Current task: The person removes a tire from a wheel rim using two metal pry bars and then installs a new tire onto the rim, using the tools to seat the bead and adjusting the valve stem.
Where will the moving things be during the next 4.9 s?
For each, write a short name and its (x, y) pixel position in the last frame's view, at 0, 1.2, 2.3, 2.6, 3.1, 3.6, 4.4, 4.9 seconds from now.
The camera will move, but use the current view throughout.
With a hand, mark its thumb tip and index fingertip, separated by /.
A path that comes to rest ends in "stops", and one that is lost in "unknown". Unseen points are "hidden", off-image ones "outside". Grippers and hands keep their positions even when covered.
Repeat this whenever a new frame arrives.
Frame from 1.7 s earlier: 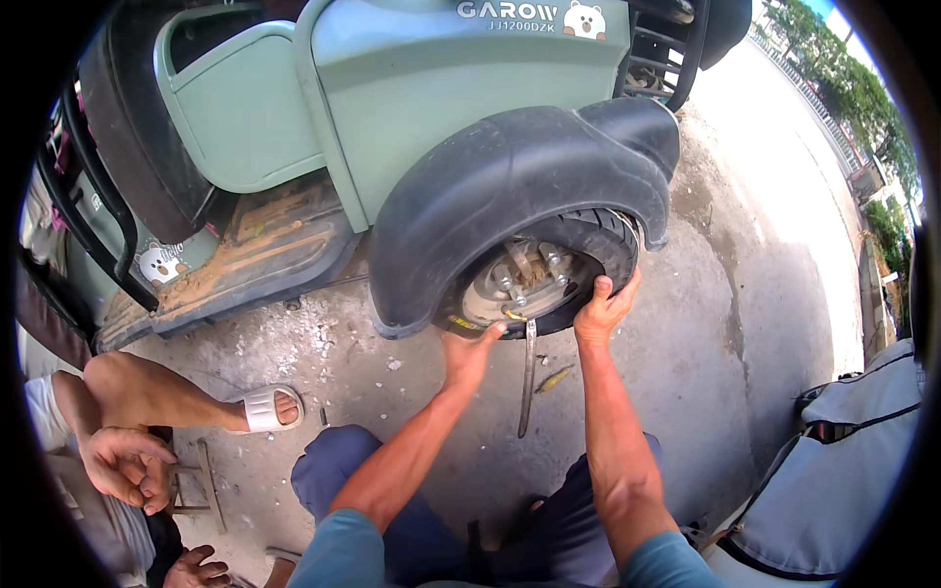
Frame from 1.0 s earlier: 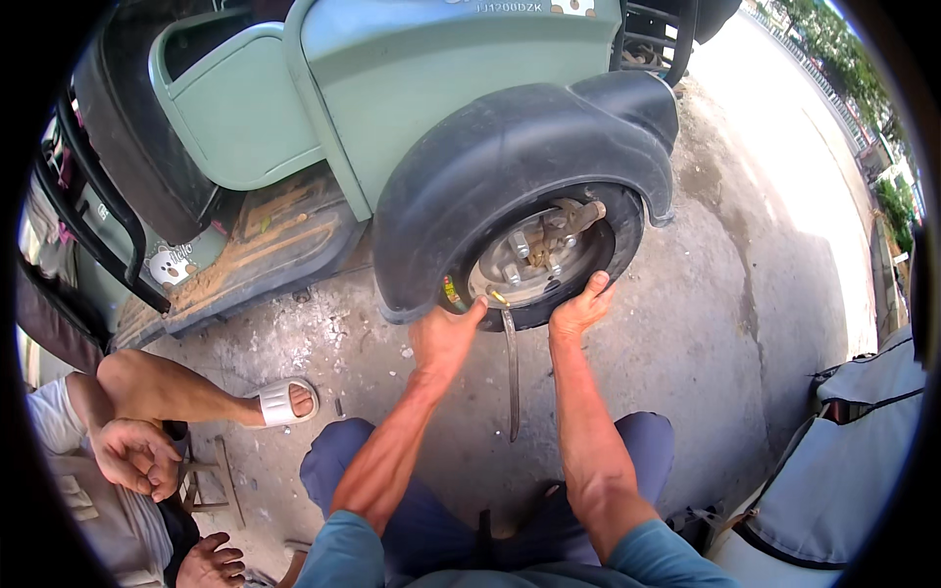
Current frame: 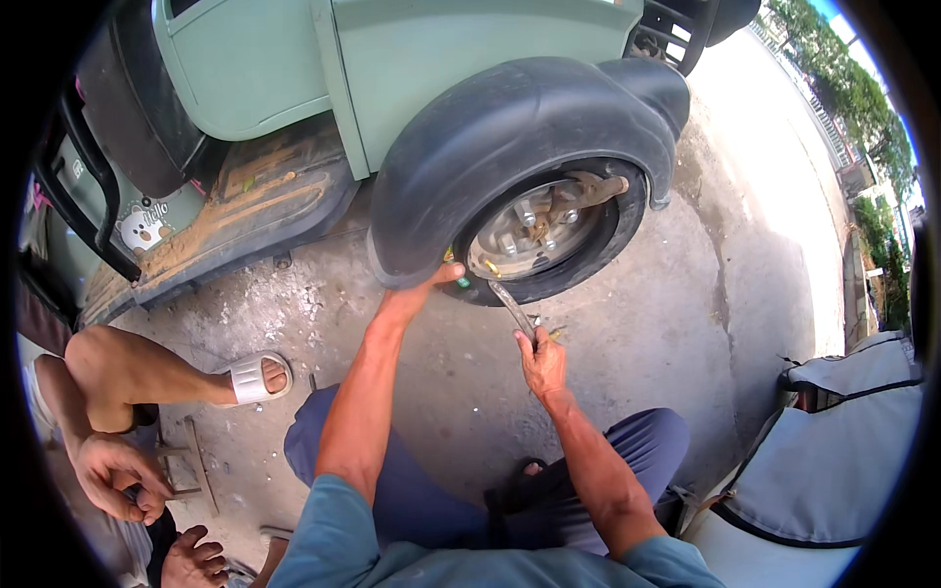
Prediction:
black rubber tire: (532, 288) (522, 296) (544, 273) (558, 273) (566, 280) (525, 290) (530, 291) (516, 294)
long silver tire lever: (523, 323) (533, 341) (547, 334) (501, 390) (445, 398) (484, 350) (561, 271) (510, 322)
left hand: (466, 272)/(441, 226) (468, 270)/(446, 234) (474, 268)/(453, 238) (473, 268)/(455, 230) (479, 260)/(465, 238) (466, 281)/(441, 236) (469, 272)/(442, 230) (470, 271)/(446, 224)
right hand: (517, 335)/(534, 344) (564, 363)/(574, 334) (550, 331)/(555, 331) (517, 345)/(517, 347) (481, 349)/(480, 354) (455, 370)/(457, 373) (639, 258)/(623, 246) (592, 337)/(597, 312)

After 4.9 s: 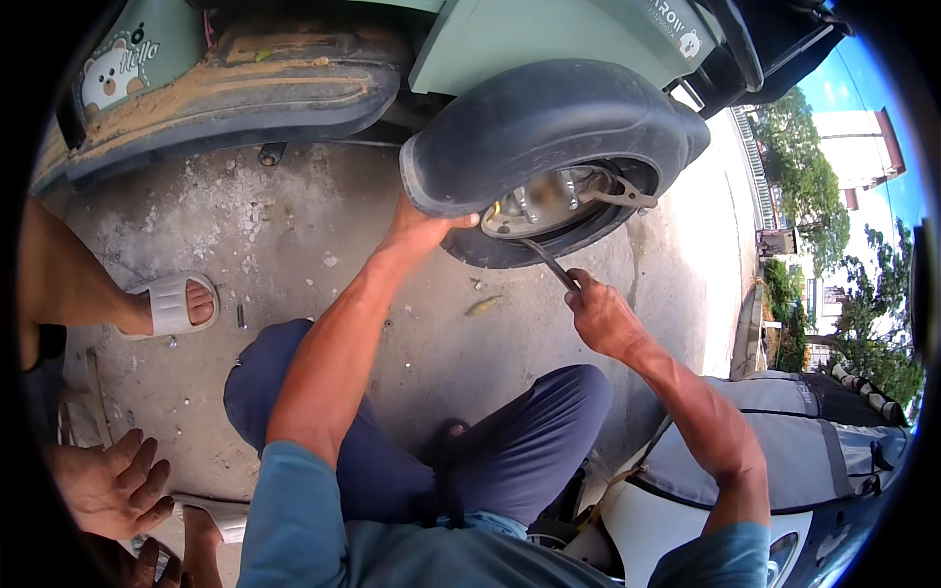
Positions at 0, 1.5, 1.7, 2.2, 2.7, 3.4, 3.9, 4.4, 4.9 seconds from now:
black rubber tire: (515, 254) (483, 246) (492, 249) (492, 244) (476, 243) (520, 253) (528, 252) (527, 249) (518, 249)
silver wheel rim: (538, 201) (515, 192) (526, 196) (523, 188) (504, 191) (539, 199) (539, 217) (547, 213) (547, 211)
long silver tire lever: (562, 273) (489, 270) (488, 271) (483, 263) (503, 270) (620, 257) (585, 214) (588, 258) (589, 290)
left hand: (477, 222)/(460, 171) (454, 221)/(423, 172) (478, 201)/(443, 162) (475, 178)/(440, 131) (454, 238)/(442, 191) (476, 234)/(455, 194) (486, 228)/(478, 194) (486, 222)/(478, 186) (481, 230)/(471, 188)
right hand: (569, 308)/(573, 288) (491, 288)/(496, 288) (490, 289)/(496, 289) (484, 279)/(490, 277) (504, 284)/(511, 281) (650, 282)/(649, 266) (615, 224)/(611, 230) (611, 244)/(610, 239) (595, 319)/(604, 325)

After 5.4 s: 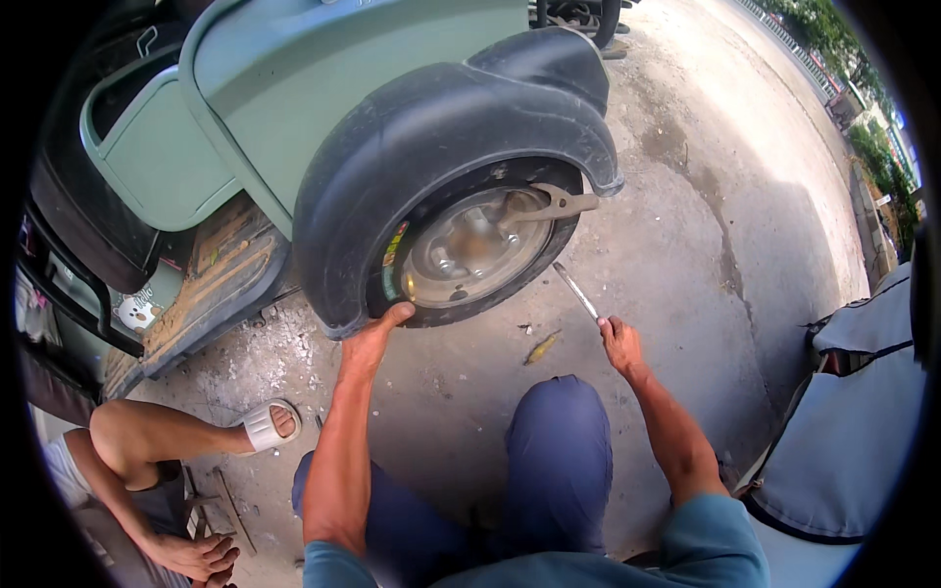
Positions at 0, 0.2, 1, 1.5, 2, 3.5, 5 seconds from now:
silver wheel rim: (475, 243) (462, 249) (468, 247) (467, 247) (469, 241) (506, 210) (479, 238)
long silver tire lever: (584, 298) (575, 310) hidden hidden hidden (585, 325) (585, 325)
rusty hooked pry tool: (560, 204) (560, 204) (537, 193) (519, 193) (514, 194) (416, 257) hidden
left hand: (411, 305)/(383, 274) (405, 311)/(377, 281) (435, 316)/(416, 287) (437, 313)/(420, 288) (425, 302)/(399, 281) (409, 289)/(377, 270) (409, 300)/(392, 277)
right hand: (601, 320)/(607, 332) (576, 298)/(576, 303) (518, 184)/(509, 210) (507, 222)/(525, 205) (512, 223)/(527, 206) (461, 259)/(447, 240) (446, 364)/(441, 357)

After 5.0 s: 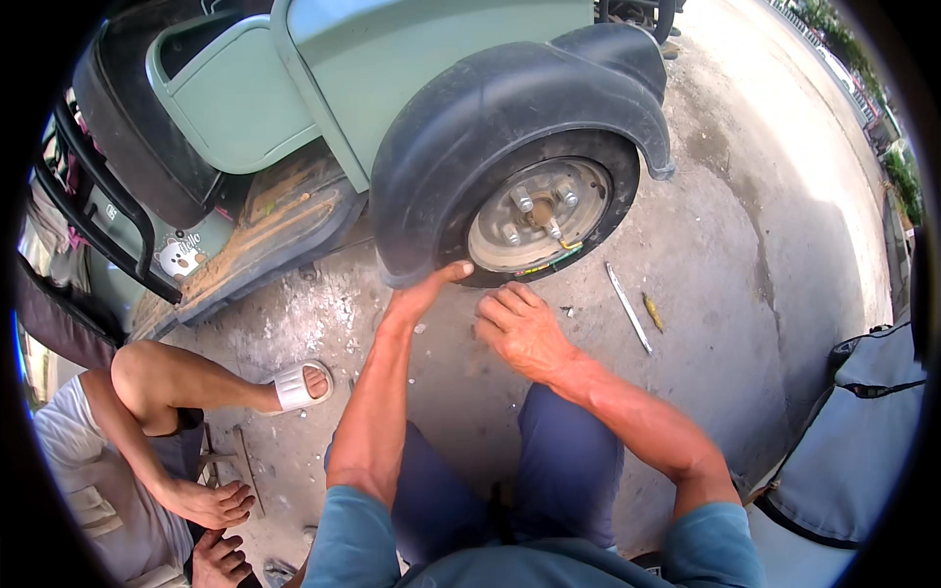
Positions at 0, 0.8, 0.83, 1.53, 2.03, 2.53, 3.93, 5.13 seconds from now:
black rubber tire: (515, 276) (503, 278) (505, 277) (498, 279) (490, 281) (512, 276) stops
silver wheel rim: (538, 213) (530, 207) (532, 206) (528, 207) (515, 207) (532, 201) (549, 204) (550, 204)
left hand: (466, 265)/(451, 243) (462, 271)/(429, 237) (462, 270)/(430, 237) (461, 273)/(433, 249) (456, 277)/(445, 250) (464, 272)/(439, 248) (465, 269)/(423, 231) (497, 270)/(476, 237)
right hand: (498, 329)/(494, 321) (569, 251)/(587, 242) (570, 251)/(588, 244) (563, 254)/(581, 255) (556, 253)/(575, 256) (595, 243)/(602, 253) (567, 248)/(571, 271) (548, 246)/(561, 272)

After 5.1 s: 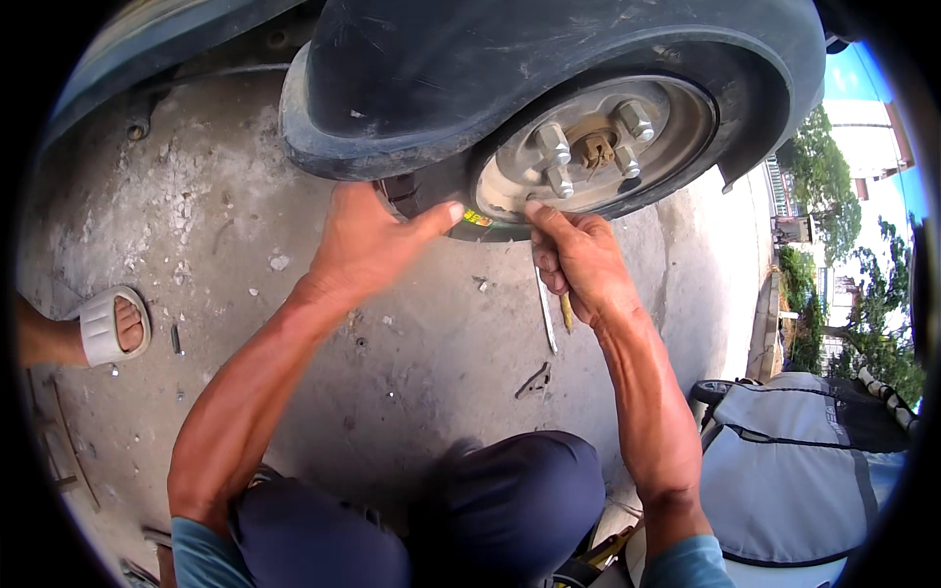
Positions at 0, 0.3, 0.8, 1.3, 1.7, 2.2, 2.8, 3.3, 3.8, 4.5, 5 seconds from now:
black rubber tire: (478, 228) (484, 230) (481, 231) (483, 232) (476, 230) (474, 234) (397, 221) (397, 213) (440, 219) stops
silver wheel rim: (591, 148) (592, 151) (603, 153) (606, 154) (598, 150) (597, 156) (506, 122) (499, 111) (551, 128) stops
bent brass valve stem: (534, 207) (539, 207) (540, 206) (532, 211) (532, 208) (526, 212) (496, 203) (515, 201) (525, 200) (520, 210) (534, 195)
left hand: (461, 208)/(435, 145) (465, 215)/(441, 151) (455, 224)/(430, 142) (454, 222)/(431, 144) (446, 216)/(426, 141) (451, 223)/(436, 154) (414, 210)/(393, 145) (417, 208)/(390, 140) (447, 214)/(427, 132) (437, 213)/(426, 139) (439, 214)/(434, 133)
right hand: (538, 201)/(541, 242) (536, 213)/(547, 239) (545, 213)/(548, 254) (542, 219)/(533, 259) (520, 216)/(522, 227) (532, 234)/(536, 224) (487, 270)/(495, 224) (508, 214)/(530, 224) (527, 206)/(515, 235) (498, 237)/(537, 229) (541, 206)/(547, 220)

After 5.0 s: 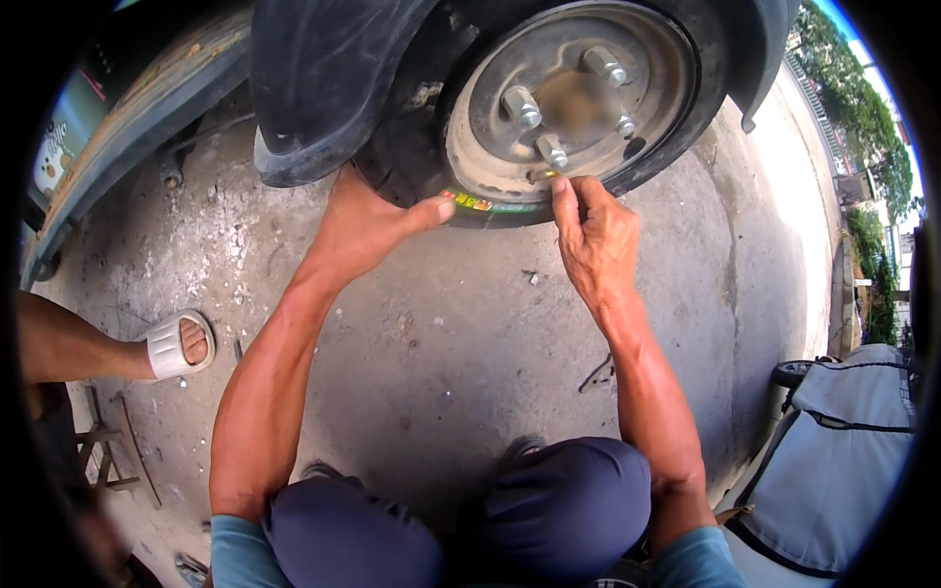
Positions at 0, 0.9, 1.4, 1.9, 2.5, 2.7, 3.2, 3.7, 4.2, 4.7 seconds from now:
black rubber tire: (478, 215) (494, 211) (473, 221) (461, 225) (435, 224) (425, 217) (401, 207) (541, 177) hidden hidden
silver wheel rim: (570, 104) (592, 100) (566, 108) (546, 118) (489, 112) (480, 97) (472, 84) (590, 134) hidden hidden
bent brass valve stem: (551, 175) (541, 189) (538, 190) (537, 195) (546, 193) (546, 193) (546, 193) hidden hidden hidden
left hand: (450, 207)/(435, 133) (453, 204)/(424, 131) (447, 211)/(436, 144) (457, 210)/(441, 155) (453, 222)/(428, 185) (446, 218)/(415, 171) (408, 202)/(385, 170) (314, 447)/(300, 425) outside unknown
right hand: (561, 185)/(573, 199) (564, 187)/(564, 192) (540, 206)/(557, 201) (535, 214)/(555, 214) (564, 249)/(575, 238) (599, 343)/(609, 337) (580, 371)/(600, 362) (536, 334)/(522, 315) (360, 304)/(362, 287) unknown

